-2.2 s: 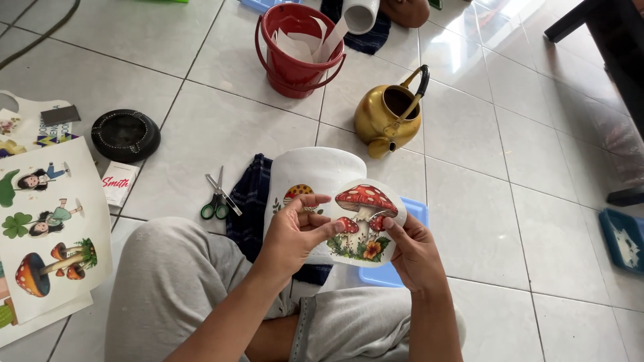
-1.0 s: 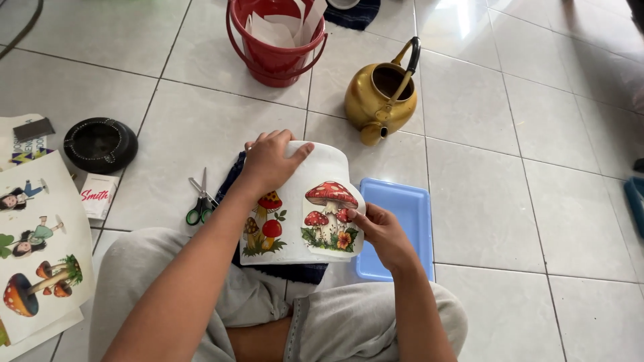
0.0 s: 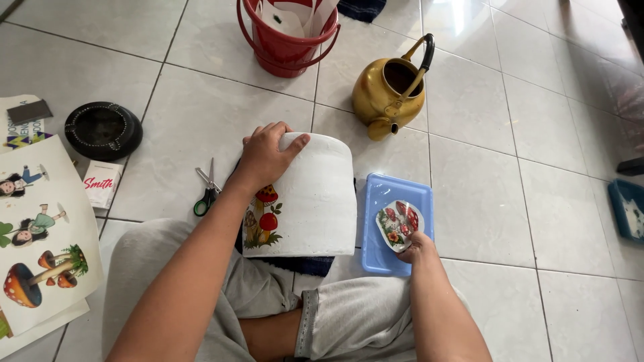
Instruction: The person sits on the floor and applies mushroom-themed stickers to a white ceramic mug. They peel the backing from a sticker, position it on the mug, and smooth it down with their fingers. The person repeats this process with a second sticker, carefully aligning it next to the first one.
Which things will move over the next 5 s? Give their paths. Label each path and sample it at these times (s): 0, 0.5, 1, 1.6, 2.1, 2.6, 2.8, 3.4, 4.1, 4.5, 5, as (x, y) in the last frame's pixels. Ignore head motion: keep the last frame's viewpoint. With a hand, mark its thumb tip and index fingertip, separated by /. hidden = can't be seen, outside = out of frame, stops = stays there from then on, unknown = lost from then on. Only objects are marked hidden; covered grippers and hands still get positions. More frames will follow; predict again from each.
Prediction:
red mushroom sticker with backing paper: (399, 223) (415, 196) (326, 205) (333, 208) (328, 211) (330, 208) (327, 208) (328, 212) stops
left hand: (308, 134)/(294, 141) (309, 138)/(294, 143) (307, 138)/(295, 143) (284, 227)/(280, 185) (299, 265)/(284, 212) (298, 264)/(279, 208) (298, 263)/(272, 205) (298, 265)/(287, 209) (299, 263)/(292, 237) (297, 259)/(286, 234) (297, 259)/(285, 235)
right hand: (406, 233)/(399, 234) (429, 215)/(432, 202) (355, 207)/(348, 192) (361, 209)/(354, 198) (352, 211)/(346, 201) (358, 207)/(351, 199) (356, 207)/(349, 198) (354, 213)/(348, 207) (356, 215)/(348, 209) (362, 209)/(349, 210) (362, 208)/(353, 214)

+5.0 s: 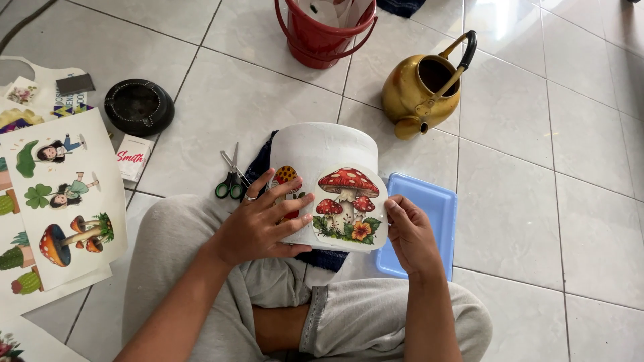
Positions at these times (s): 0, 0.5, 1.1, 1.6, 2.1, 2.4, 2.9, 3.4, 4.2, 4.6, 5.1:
red mushroom sticker with backing paper: (348, 205) (347, 207) (346, 206) (347, 206) (346, 208) (347, 204) (344, 202) (332, 198) stops
left hand: (317, 246)/(308, 221) (314, 247)/(307, 222) (316, 247)/(310, 220) (335, 257)/(333, 177) (313, 259)/(333, 172) (316, 255)/(333, 169) (319, 254)/(329, 166) (311, 253)/(316, 170) (306, 243)/(297, 213) (305, 239)/(292, 215) (303, 237)/(293, 215)
right hand: (388, 202)/(377, 208) (386, 201)/(377, 212) (386, 205)/(376, 215) (387, 205)/(375, 211) (374, 186)/(370, 188) (381, 177)/(393, 154) (332, 200)/(332, 167) (395, 183)/(390, 177) (370, 194)/(363, 200) (372, 194)/(367, 201) (378, 197)/(371, 204)

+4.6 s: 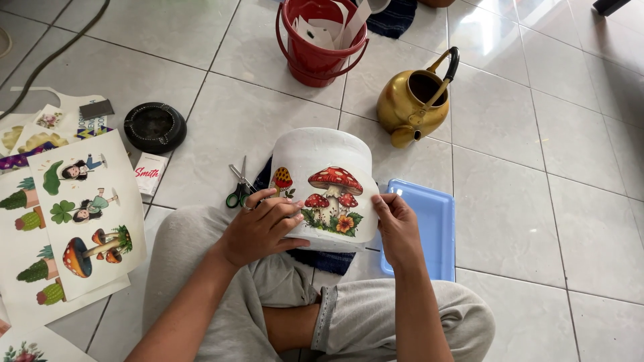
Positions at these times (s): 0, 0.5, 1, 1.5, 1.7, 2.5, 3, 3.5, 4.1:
left hand: (311, 239)/(299, 217) (310, 238)/(300, 217) (330, 221)/(336, 161) (337, 217)/(343, 169) (341, 216)/(346, 166) (328, 254)/(333, 219) (335, 241)/(350, 212) (333, 242)/(349, 212) (340, 221)/(335, 171)

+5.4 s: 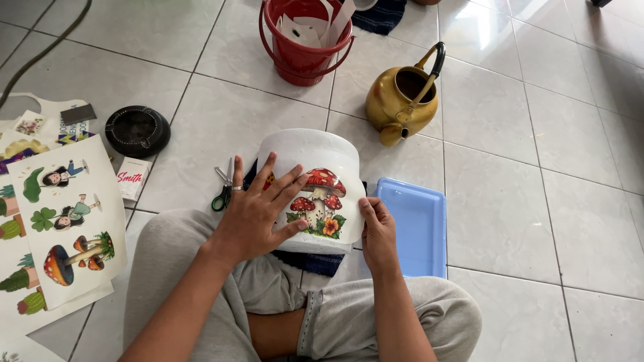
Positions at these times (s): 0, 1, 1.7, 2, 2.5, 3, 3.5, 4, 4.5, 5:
left hand: (311, 224)/(311, 176) (302, 212)/(303, 175) (310, 243)/(310, 205) (316, 254)/(310, 202) (315, 210)/(309, 163) (320, 204)/(319, 163) (314, 190)/(313, 157) (323, 204)/(330, 171) (320, 271)/(316, 201) (310, 243)/(313, 206)

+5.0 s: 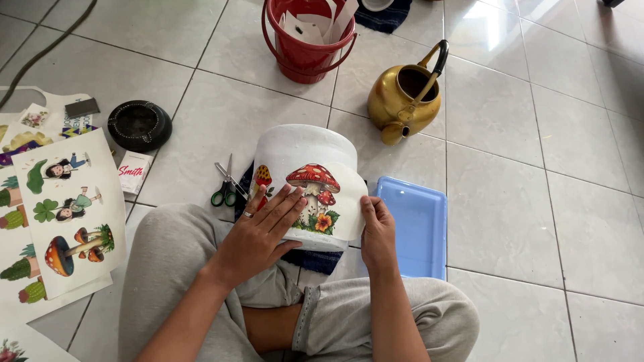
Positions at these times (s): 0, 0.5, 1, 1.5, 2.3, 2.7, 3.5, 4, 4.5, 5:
left hand: (305, 240)/(308, 203) (305, 241)/(301, 194) (328, 243)/(321, 173) (331, 237)/(328, 177) (320, 247)/(318, 188) (323, 249)/(317, 188) (315, 252)/(295, 169) (314, 255)/(313, 175) (305, 245)/(288, 191) (302, 242)/(291, 203)
right hand: (365, 196)/(357, 205) (365, 197)/(358, 205) (363, 183)/(356, 190) (353, 179)/(353, 183) (375, 184)/(363, 185) (373, 191)/(371, 186) (372, 192)/(371, 184) stops

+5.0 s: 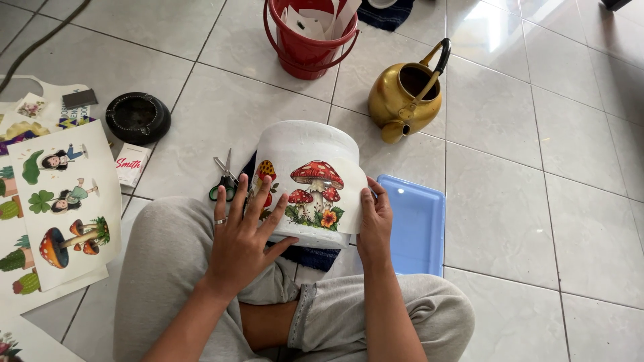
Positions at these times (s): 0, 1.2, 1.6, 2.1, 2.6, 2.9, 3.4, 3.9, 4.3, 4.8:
left hand: (301, 236)/(291, 196) (301, 238)/(284, 187) (295, 235)/(291, 206) (289, 234)/(280, 216) (314, 242)/(324, 220) (309, 236)/(324, 220) (318, 243)/(323, 219) (318, 192)/(325, 172) (328, 173)/(336, 154) (332, 252)/(328, 174)
right hand: (368, 190)/(368, 179) (368, 192)/(367, 180) (369, 191)/(368, 180) (371, 193)/(369, 184) (368, 194)/(364, 202) (369, 193)/(362, 202) (369, 197)/(363, 206) stops

